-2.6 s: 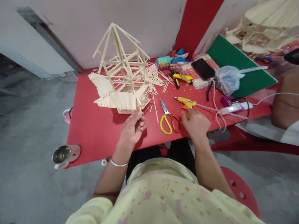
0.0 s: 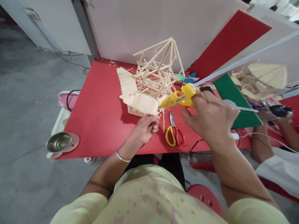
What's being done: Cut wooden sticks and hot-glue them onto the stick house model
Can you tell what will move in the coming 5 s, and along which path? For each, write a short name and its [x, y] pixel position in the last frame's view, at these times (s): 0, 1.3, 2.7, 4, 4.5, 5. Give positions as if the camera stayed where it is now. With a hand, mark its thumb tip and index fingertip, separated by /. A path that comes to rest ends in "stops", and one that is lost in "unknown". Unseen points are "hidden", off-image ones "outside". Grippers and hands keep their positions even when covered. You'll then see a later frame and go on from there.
yellow hot glue gun: [180, 98] [179, 95] [180, 96] [180, 95] [195, 97] hidden
left hand: [159, 117]/[156, 120] [160, 113]/[157, 116] [154, 112]/[152, 115] [157, 114]/[156, 116] stops
right hand: [188, 107]/[193, 96] [189, 103]/[190, 91] [191, 104]/[190, 88] [188, 102]/[190, 88] [190, 107]/[203, 100] unknown

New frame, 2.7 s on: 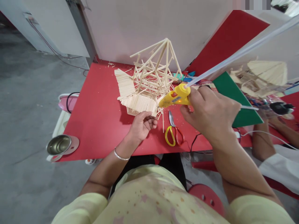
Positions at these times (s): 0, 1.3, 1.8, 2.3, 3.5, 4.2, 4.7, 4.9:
yellow hot glue gun: [177, 96] [177, 96] [191, 97] hidden [188, 119] stops
left hand: [152, 113]/[151, 115] [155, 114]/[155, 117] [156, 115]/[155, 116] [155, 114]/[154, 115] [159, 111]/[157, 114] stops
right hand: [188, 105]/[188, 88] [186, 102]/[188, 89] [188, 107]/[201, 100] unknown

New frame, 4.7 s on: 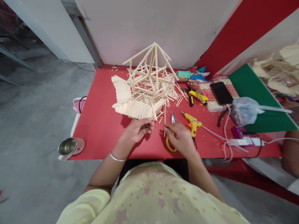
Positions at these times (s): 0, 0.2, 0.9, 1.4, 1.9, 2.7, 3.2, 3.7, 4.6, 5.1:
left hand: [153, 119]/[152, 120] [153, 119]/[152, 120] [151, 119]/[153, 121] [152, 120]/[154, 121] [151, 120]/[153, 121] [158, 131]/[158, 129] unknown
right hand: [166, 129]/[163, 127] [166, 129]/[163, 127] [164, 132]/[166, 116] [162, 133]/[164, 117] [162, 133]/[163, 117] [168, 130]/[165, 127] [165, 125]/[162, 125] [165, 126]/[162, 126] [165, 125]/[163, 125] [166, 127]/[164, 131]

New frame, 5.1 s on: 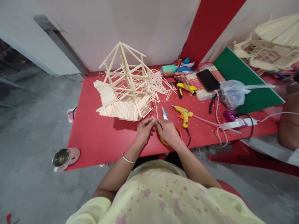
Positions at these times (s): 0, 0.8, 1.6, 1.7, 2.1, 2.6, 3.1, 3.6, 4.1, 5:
short wooden stick: [155, 119] [160, 114] [162, 116] [162, 116] [162, 116] hidden hidden hidden hidden hidden
short wooden stick: hidden hidden hidden hidden [158, 90] [155, 129] [143, 128] [140, 125] [138, 122] [138, 118]
left hand: [155, 119]/[154, 120] [160, 118]/[161, 118] [159, 118]/[159, 114] [159, 118]/[160, 114] [159, 118]/[160, 116] [153, 128]/[152, 131] [143, 130]/[145, 133] [140, 128]/[143, 129] [137, 124]/[137, 128] [136, 116]/[138, 120]
right hand: [156, 123]/[155, 127] [160, 95]/[158, 94] [155, 92]/[155, 91] [153, 92]/[154, 90] [159, 92]/[159, 93] [153, 125]/[153, 128] [145, 135]/[145, 130] [144, 134]/[138, 133] [143, 129]/[136, 126] [143, 125]/[135, 124]

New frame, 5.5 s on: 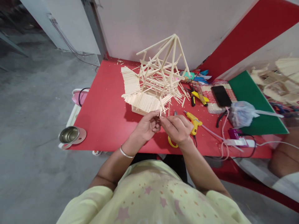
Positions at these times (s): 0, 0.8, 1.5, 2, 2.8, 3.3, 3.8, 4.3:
scissors with yellow and red handles: [173, 139] [173, 139] [183, 130] [183, 128] [184, 131] [183, 134] [179, 139] [180, 138]
short wooden stick: [160, 114] [169, 126] [178, 121] [177, 115] [177, 118] [176, 119] [171, 122] [175, 122]
left hand: [160, 112]/[159, 115] [174, 128]/[173, 130] [183, 125]/[179, 120] [181, 116]/[179, 114] [176, 122]/[179, 124] [177, 124]/[178, 129] [174, 128]/[174, 130] [176, 127]/[178, 130]
right hand: [163, 122]/[160, 117] [175, 136]/[174, 133] [181, 139]/[184, 128] [181, 137]/[185, 126] [178, 135]/[181, 126] [181, 137]/[179, 132] [178, 141]/[176, 139] [178, 141]/[177, 137]

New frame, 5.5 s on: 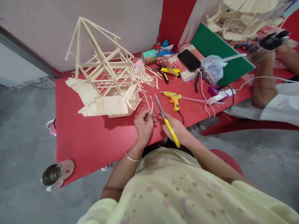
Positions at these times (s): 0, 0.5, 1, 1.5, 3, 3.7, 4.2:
scissors with yellow and red handles: [165, 119] [161, 121] [162, 120] [160, 121] [162, 117] [152, 108] [152, 108]
short wooden stick: [152, 106] [152, 107] [153, 107] [150, 106] [151, 109] [142, 113] [133, 112]
left hand: [154, 111]/[155, 112] [154, 112]/[156, 113] [155, 108]/[155, 112] [153, 110]/[156, 114] [152, 109]/[151, 112] [144, 114]/[143, 118] [124, 111]/[133, 115]
right hand: [164, 125]/[159, 118] [161, 123]/[159, 118] [160, 122]/[156, 121] [161, 124]/[159, 117] [162, 118]/[162, 113] [148, 122]/[144, 119] [138, 123]/[133, 119]

